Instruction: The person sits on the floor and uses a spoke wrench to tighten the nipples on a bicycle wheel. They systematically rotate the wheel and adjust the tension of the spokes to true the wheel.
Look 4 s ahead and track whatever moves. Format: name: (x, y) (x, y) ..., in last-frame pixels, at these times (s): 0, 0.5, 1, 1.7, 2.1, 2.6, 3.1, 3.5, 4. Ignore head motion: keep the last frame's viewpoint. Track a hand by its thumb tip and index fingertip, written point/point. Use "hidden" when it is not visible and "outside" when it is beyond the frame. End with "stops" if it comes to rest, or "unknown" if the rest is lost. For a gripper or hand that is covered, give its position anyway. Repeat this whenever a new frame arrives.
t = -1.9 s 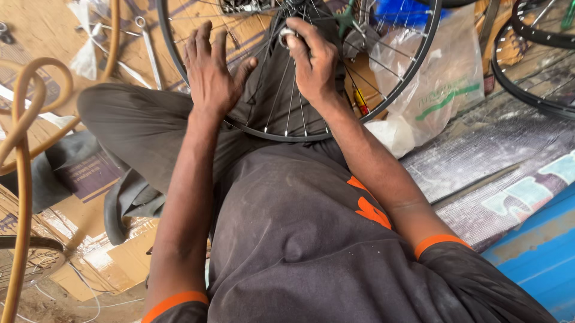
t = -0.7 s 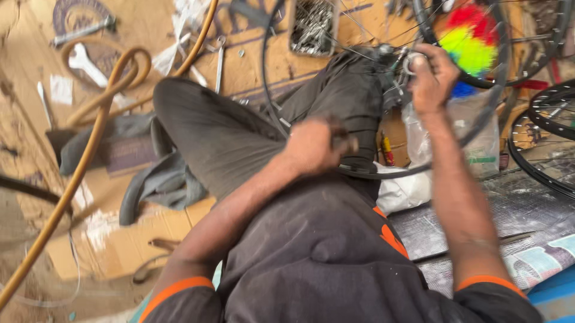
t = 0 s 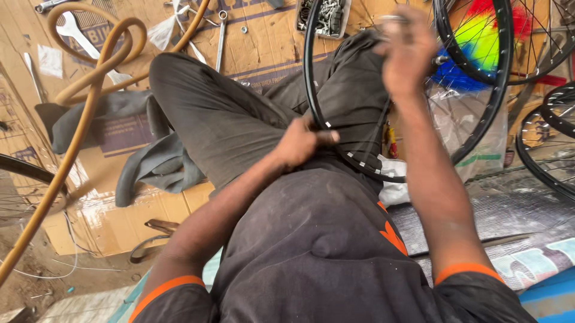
black spoked bicycle wheel: (407, 58) (406, 71) (418, 57) (408, 55) (408, 62) (406, 70) (404, 59) (403, 62) (404, 56)
round silver spoke wrench: (392, 25) (328, 62) (319, 90) (302, 96) (298, 93) (305, 104) (302, 107) (317, 100) (305, 107)
left hand: (332, 133)/(326, 131) (305, 25)/(310, 36) (300, 48)/(302, 55) (279, 49)/(292, 54) (283, 49)/(293, 55) (290, 56)/(290, 64) (289, 58)/(290, 64) (288, 58)/(290, 64) (277, 47)/(290, 59)
right hand: (390, 24)/(396, 9) (330, 63)/(332, 54) (324, 90)/(318, 84) (304, 107)/(298, 86) (306, 102)/(306, 101) (309, 116)/(308, 93) (312, 100)/(310, 95) (316, 111)/(314, 96) (306, 116)/(301, 97)

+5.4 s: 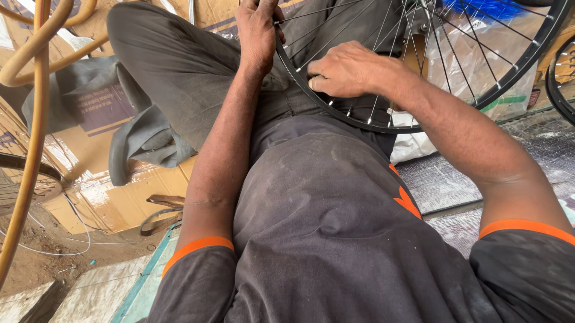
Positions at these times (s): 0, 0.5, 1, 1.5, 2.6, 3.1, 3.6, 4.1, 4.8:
black spoked bicycle wheel: (418, 4) outside outside outside outside stops
round silver spoke wrench: (314, 79) (317, 84) (302, 43) (303, 59) (284, 45) (281, 48) (283, 44) (290, 43) (293, 58)
left hand: outside/(279, 10) outside/(283, 5) (269, 4)/outside (269, 3)/outside outside outside outside outside outside
right hand: (317, 84)/(322, 81) (322, 78)/(325, 76) (306, 49)/(305, 39) (314, 55)/(309, 55) (289, 39)/(281, 33) (291, 48)/(287, 44) (289, 40)/(285, 26) (290, 58)/(289, 39) (297, 56)/(292, 51)

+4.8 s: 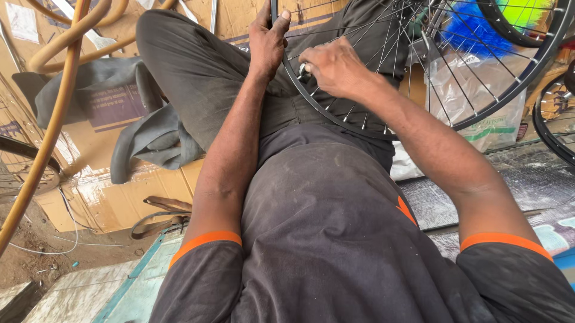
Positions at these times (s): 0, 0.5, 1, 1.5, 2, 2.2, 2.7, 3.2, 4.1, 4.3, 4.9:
black spoked bicycle wheel: (422, 11) (422, 10) (420, 12) (421, 11) (393, 4) (405, 6) (404, 4) (399, 8) (402, 3) (402, 0) (399, 5)
round silver spoke wrench: (305, 69) (307, 75) (326, 67) (313, 88) (281, 54) (287, 62) (282, 60) (281, 62) (302, 73) (299, 75) (296, 77)
left hand: (288, 13)/outside (288, 14)/(283, 0) (286, 17)/outside (287, 19)/outside outside/(267, 0) (261, 2)/outside (258, 4)/outside (255, 4)/outside (261, 8)/(264, 1) (261, 6)/outside (261, 6)/(268, 9)
right hand: (309, 68)/(304, 63) (312, 81)/(312, 72) (330, 77)/(333, 69) (314, 97)/(307, 83) (291, 58)/(282, 51) (290, 60)/(284, 51) (285, 62)/(279, 53) (289, 60)/(286, 46) (306, 79)/(306, 73) (303, 78)/(297, 72) (299, 84)/(290, 70)

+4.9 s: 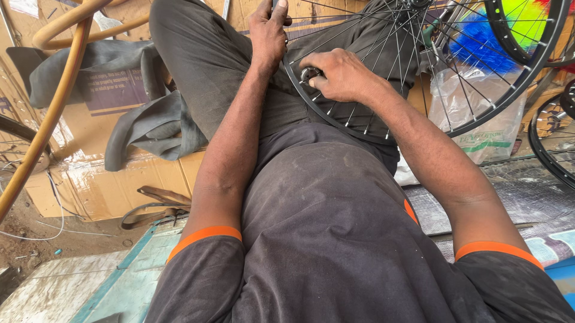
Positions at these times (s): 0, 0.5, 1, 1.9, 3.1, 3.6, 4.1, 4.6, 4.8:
black spoked bicycle wheel: (418, 13) (418, 14) (419, 9) (426, 9) (417, 19) (418, 9) (416, 7) (408, 33) (413, 24)
round silver spoke wrench: (310, 75) (310, 79) (335, 77) (305, 66) (304, 68) (321, 51) (308, 77) (301, 83) (306, 66)
left hand: (280, 1)/(287, 5) (283, 5)/(284, 1) (291, 22)/(277, 7) (284, 6)/outside (288, 19)/(285, 2) (289, 31)/(276, 13) (292, 27)/(277, 2) (296, 22)/outside (294, 22)/(286, 7)
right hand: (313, 82)/(305, 68) (316, 87)/(318, 79) (338, 79)/(335, 74) (307, 65)/(304, 58) (305, 87)/(298, 71) (321, 49)/(317, 46) (316, 79)/(307, 72) (300, 90)/(295, 67) (307, 70)/(305, 58)

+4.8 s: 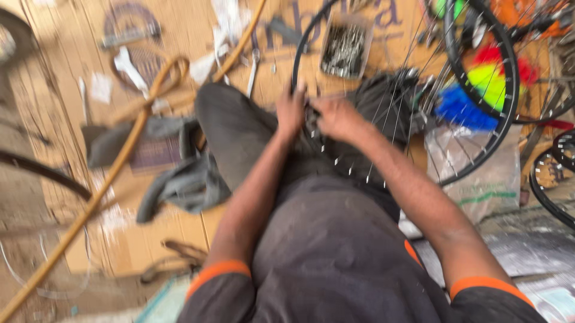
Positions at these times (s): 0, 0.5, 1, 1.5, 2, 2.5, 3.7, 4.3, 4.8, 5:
black spoked bicycle wheel: (404, 81) (409, 76) (402, 75) (411, 80) (413, 81) (415, 73) (416, 74) (420, 68) (415, 68) (413, 69)
round silver spoke wrench: (314, 115) (308, 107) (321, 117) (313, 120) (313, 120) (311, 94) (312, 102) (326, 93) (313, 112) (313, 111)
right hand: (314, 118)/(313, 108) (313, 117)/(314, 108) (325, 123)/(322, 115) (316, 120)/(311, 114) (315, 127)/(314, 112) (313, 101)/(316, 87) (313, 112)/(314, 107) (323, 98)/(330, 89) (318, 111)/(318, 108) (316, 116)/(311, 104)

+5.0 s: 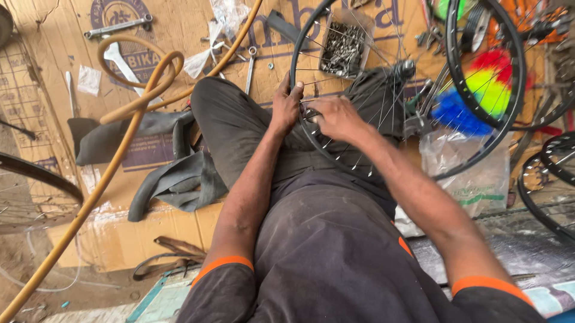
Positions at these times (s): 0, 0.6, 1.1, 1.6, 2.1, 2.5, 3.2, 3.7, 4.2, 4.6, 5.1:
black spoked bicycle wheel: (407, 74) (413, 83) (413, 84) (410, 80) (411, 77) (411, 75) (405, 84) (414, 68) (412, 71) (411, 86) (409, 79)
round silver spoke wrench: (309, 113) (312, 103) (309, 103) (320, 89) (312, 106) (312, 109) (311, 112) (312, 109) (312, 111) (307, 98) (324, 86)
left hand: (302, 78)/(297, 63) (296, 80)/(300, 74) (301, 85)/(301, 76) (295, 80)/(300, 71) (299, 84)/(299, 73) (298, 85)/(298, 74) (295, 81)/(297, 77) (291, 82)/(301, 97) (295, 84)/(300, 99) (300, 70)/(302, 88) (285, 77)/(303, 82)
right hand: (312, 118)/(307, 106) (315, 103)/(317, 96) (320, 102)/(318, 97) (323, 97)/(322, 89) (316, 106)/(314, 102) (317, 114)/(310, 99) (312, 114)/(316, 110) (321, 107)/(312, 102) (315, 118)/(310, 105) (314, 102)/(313, 99) (326, 92)/(329, 86)

